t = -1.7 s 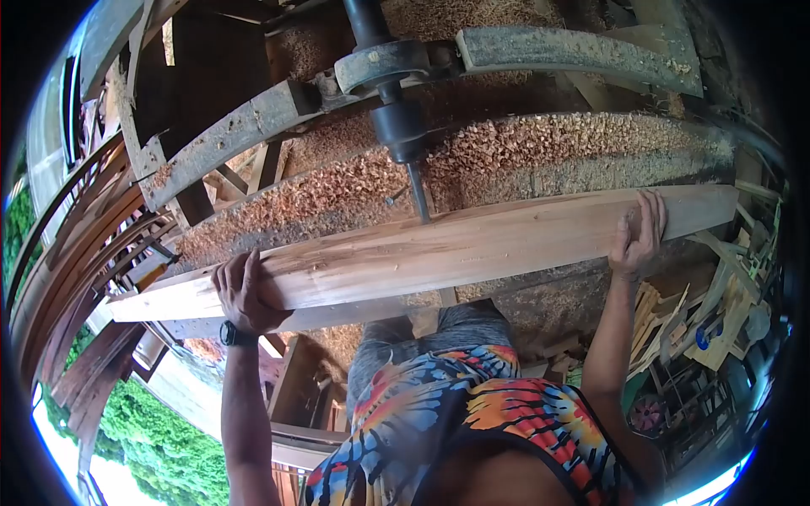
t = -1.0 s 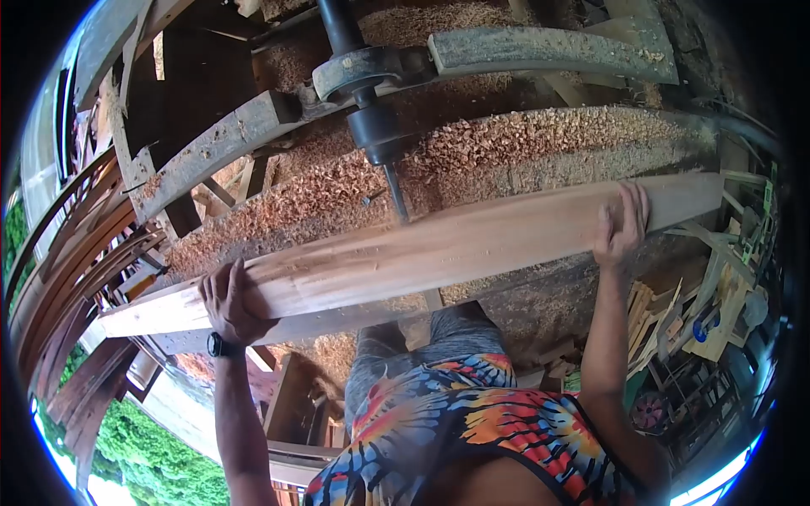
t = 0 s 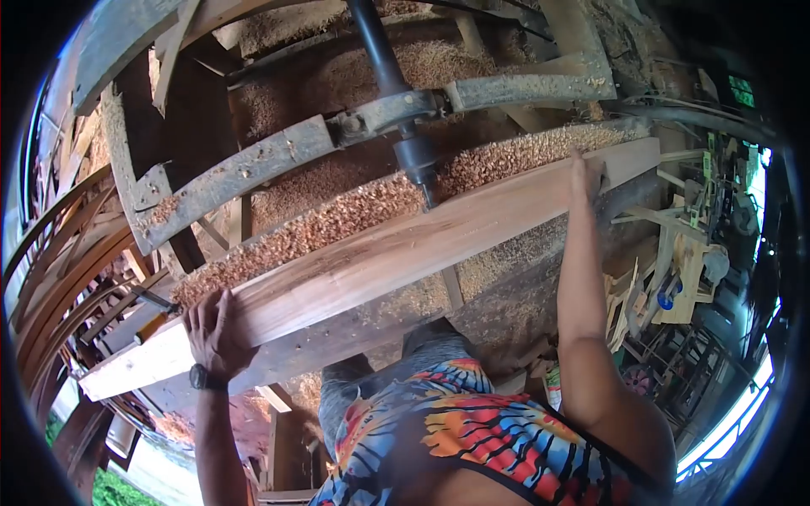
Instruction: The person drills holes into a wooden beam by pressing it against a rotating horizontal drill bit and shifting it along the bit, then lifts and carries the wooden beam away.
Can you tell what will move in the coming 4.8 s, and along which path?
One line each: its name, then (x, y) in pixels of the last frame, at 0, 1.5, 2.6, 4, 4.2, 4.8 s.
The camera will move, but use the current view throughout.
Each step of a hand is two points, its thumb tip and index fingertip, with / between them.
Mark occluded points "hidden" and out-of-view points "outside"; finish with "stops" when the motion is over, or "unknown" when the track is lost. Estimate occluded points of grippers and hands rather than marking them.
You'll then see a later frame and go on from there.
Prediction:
long pale wooden beam: (377, 257) (376, 259) (392, 252) (397, 253) (389, 257) (403, 274)
left hand: (247, 337)/(227, 289) (251, 333)/(228, 294) (252, 335)/(231, 295) (273, 332)/(254, 287) (262, 335)/(242, 295) (275, 353)/(243, 309)
right hand: (572, 144)/(598, 163) (577, 146)/(591, 161) (574, 149)/(596, 155) (583, 148)/(604, 153) (578, 145)/(601, 154) (576, 174)/(600, 178)

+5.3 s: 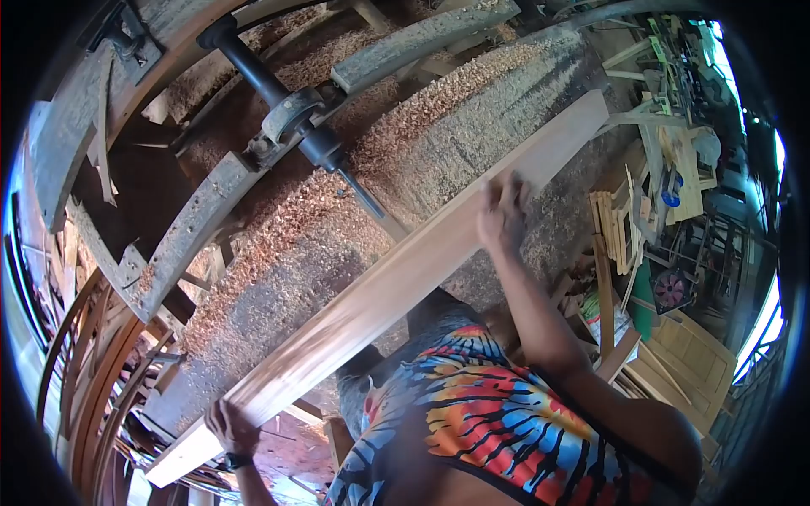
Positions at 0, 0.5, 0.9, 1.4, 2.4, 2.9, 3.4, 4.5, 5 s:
long pale wooden beam: (380, 297) (388, 278) (377, 288) (357, 293) (359, 282) (359, 281) (359, 280) (352, 272) (349, 272)
left hand: (248, 419)/(219, 399) (289, 388)/(249, 369) (348, 334)/(316, 297) (307, 351)/(277, 317) (317, 337)/(281, 297) (314, 336)/(280, 296) (312, 333)/(282, 295) (321, 330)/(276, 290) (320, 329)/(274, 290)
right hand: (480, 183)/(516, 171) (572, 118)/(588, 115) (570, 95)/(582, 96) (560, 100)/(567, 109) (560, 83)/(570, 94) (559, 81)/(567, 92) (562, 82)/(568, 90) (501, 125)/(509, 96) (498, 123)/(506, 100)

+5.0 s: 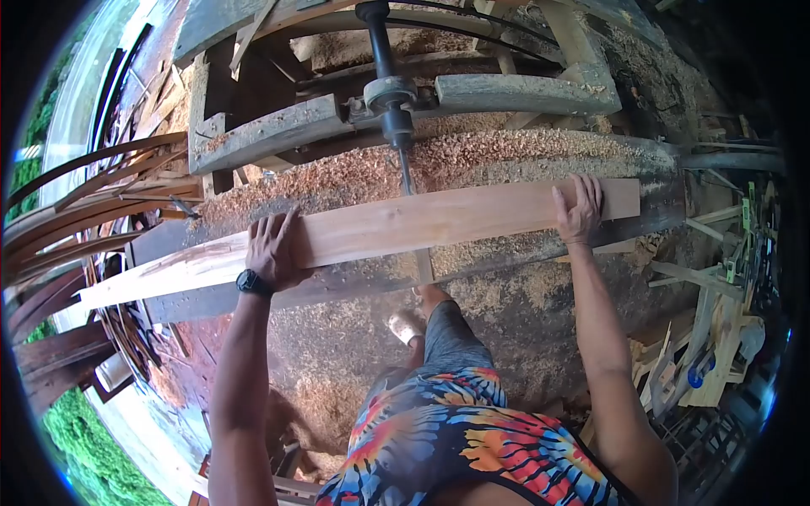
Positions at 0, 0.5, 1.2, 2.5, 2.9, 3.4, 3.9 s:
long pale wooden beam: (359, 231) (362, 224) (357, 210) (366, 250) (362, 241) (360, 239) (357, 234)
left hand: (309, 267)/(296, 206) (306, 262)/(297, 200) (306, 250)/(294, 188) (306, 281)/(298, 223) (289, 277)/(289, 221) (284, 273)/(287, 219) (282, 271)/(285, 215)
right hand: (554, 189)/(571, 173) (553, 180)/(571, 165) (551, 164)/(568, 149) (555, 227)/(573, 210) (548, 221)/(567, 203) (548, 218)/(564, 201) (546, 210)/(563, 192)

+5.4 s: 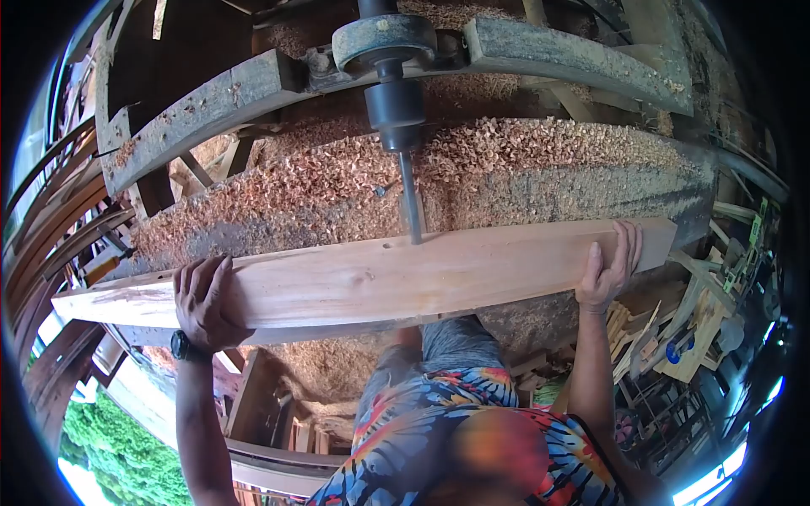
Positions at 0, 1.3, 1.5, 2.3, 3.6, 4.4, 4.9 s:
long pale wooden beam: (337, 283) (323, 269) (324, 263) (315, 243) (338, 295) (342, 285) (342, 279)
left hand: (241, 312)/(229, 257) (242, 306)/(220, 243) (240, 299)/(215, 235) (239, 285)/(204, 219) (262, 314)/(231, 261) (261, 312)/(234, 251) (260, 307)/(232, 248)
right hand: (597, 244)/(616, 221) (600, 217)/(622, 199) (601, 208)/(622, 189) (595, 179)/(620, 165) (593, 256)/(618, 234) (598, 249)/(621, 225) (598, 245)/(622, 221)

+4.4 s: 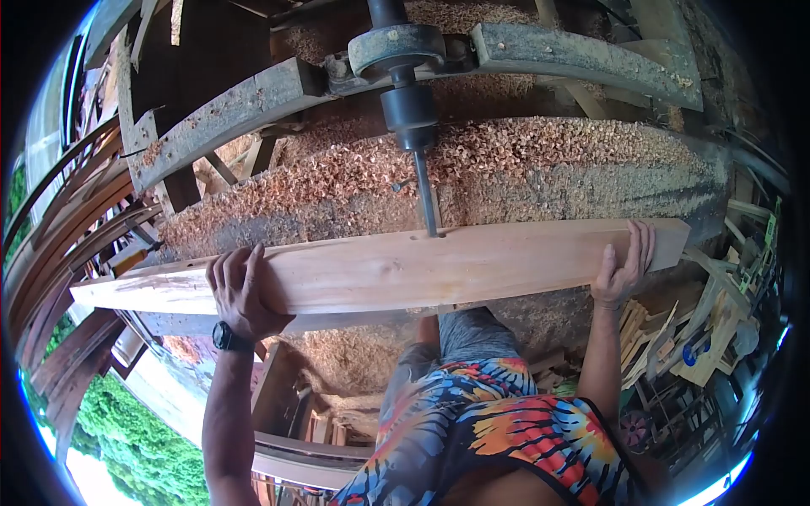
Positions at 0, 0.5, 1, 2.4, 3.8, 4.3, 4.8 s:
right hand: (608, 244)/(631, 221) (608, 240)/(632, 217) (610, 227)/(634, 206) (611, 213)/(636, 196) (612, 239)/(634, 217) (614, 235)/(636, 213) (616, 227)/(638, 205)

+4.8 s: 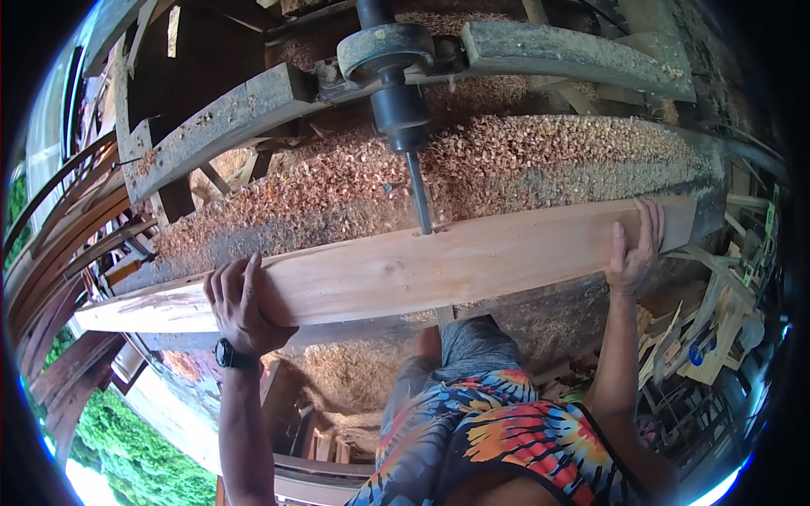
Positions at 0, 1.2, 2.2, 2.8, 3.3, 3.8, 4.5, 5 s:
long pale wooden beam: (357, 278) (351, 248) (361, 283) (355, 255) (361, 281) (352, 245) (358, 263) (364, 258)
left hand: (287, 310)/(257, 253) (285, 289)/(244, 226) (291, 316)/(263, 258) (284, 298)/(249, 233) (290, 313)/(261, 256) (283, 297)/(249, 231) (288, 303)/(256, 242) (290, 298)/(259, 236)
right hand: (618, 225)/(638, 200) (617, 166)/(639, 145) (618, 227)/(640, 203) (622, 186)/(639, 161) (620, 226)/(639, 200) (622, 174)/(639, 150) (623, 204)/(641, 178) (627, 193)/(643, 170)

